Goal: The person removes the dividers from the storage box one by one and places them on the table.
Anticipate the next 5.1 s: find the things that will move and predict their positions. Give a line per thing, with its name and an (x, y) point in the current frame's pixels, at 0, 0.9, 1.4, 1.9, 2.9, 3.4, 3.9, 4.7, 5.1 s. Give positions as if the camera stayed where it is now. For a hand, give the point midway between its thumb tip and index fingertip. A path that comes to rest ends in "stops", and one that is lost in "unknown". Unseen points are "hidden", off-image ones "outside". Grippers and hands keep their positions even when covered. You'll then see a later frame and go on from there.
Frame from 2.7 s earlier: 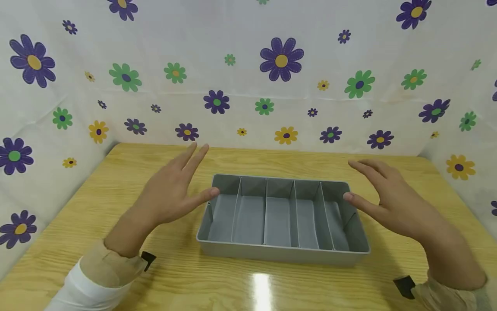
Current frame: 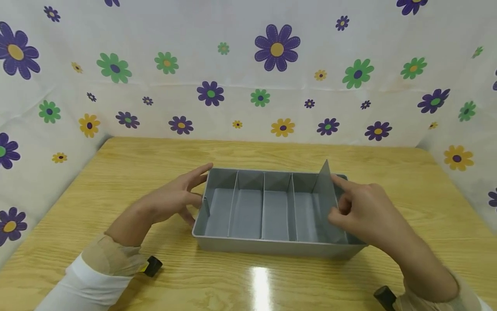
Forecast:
gray plastic divider: (327, 198) (393, 141) (403, 161) (403, 167) (427, 170) stops
gray plastic divider: (293, 207) (293, 207) (293, 207) (293, 207) (293, 207) (295, 219) (294, 212) (321, 153) (362, 140)
right hand: (320, 193) (393, 142) (398, 161) (392, 167) (324, 159) (282, 204) (286, 200) (324, 142) (352, 136)

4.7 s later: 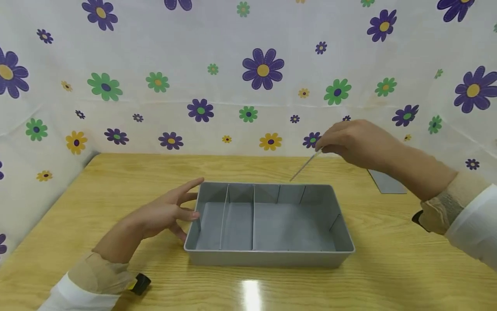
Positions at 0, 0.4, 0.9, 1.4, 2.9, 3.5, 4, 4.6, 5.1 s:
gray plastic storage box: (269, 225) (268, 225) (269, 225) (269, 225) (269, 225) (269, 225) (268, 247) (269, 245) (269, 235)
gray plastic divider: (307, 164) (344, 151) (357, 179) (349, 179) (358, 172) (356, 173) (352, 175) stops
gray plastic divider: (253, 217) (253, 217) (253, 217) (253, 217) (253, 217) (253, 217) (254, 198) stops
right hand: (309, 153) (335, 148) (347, 168) (338, 184) (335, 192) (299, 173) (246, 223) (246, 222) (245, 206)

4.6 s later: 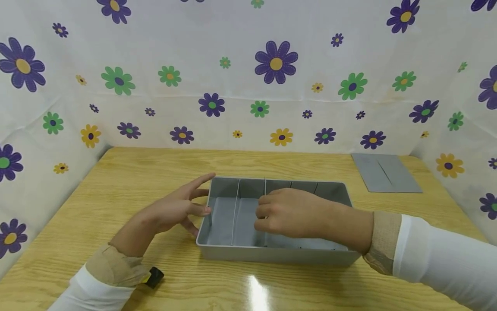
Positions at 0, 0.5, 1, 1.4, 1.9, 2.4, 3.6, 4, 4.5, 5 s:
gray plastic storage box: (280, 242) (280, 232) (281, 221) stops
gray plastic divider: (266, 192) (264, 195) (274, 183) (307, 143) (351, 147) (355, 169) (344, 176) (343, 172) (343, 167) (347, 175)
right hand: (258, 219) (257, 203) (275, 166) (302, 130) (344, 130) (344, 152) (332, 188) (326, 195) (328, 188) (314, 156)

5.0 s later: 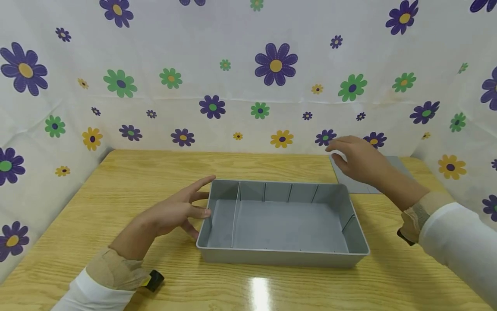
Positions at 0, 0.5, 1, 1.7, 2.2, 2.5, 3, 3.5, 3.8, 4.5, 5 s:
gray plastic storage box: (281, 223) (280, 228) (281, 236) (281, 227) (281, 223) (282, 223) (279, 222) (251, 222) (241, 222) stops
gray plastic divider: (236, 213) (236, 213) (233, 223) (235, 217) (249, 192) (262, 174) (303, 129) (324, 136) (324, 164) (314, 177) (317, 170)
left hand: (208, 192) (208, 190) (207, 190) (208, 191) (209, 191) (209, 191) (206, 191) (183, 193) (175, 193) stops
right hand: (315, 157) (237, 204) (230, 219) (230, 207) (243, 179) (261, 162) (299, 129) (317, 133) (317, 153) (307, 183) (305, 190)

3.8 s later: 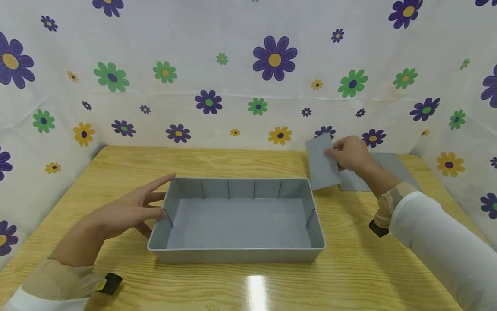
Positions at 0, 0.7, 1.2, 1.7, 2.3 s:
gray plastic divider: (322, 162) (312, 174) (316, 168) (317, 166) hidden
right hand: (316, 151) (305, 181) (303, 189) (304, 185) unknown

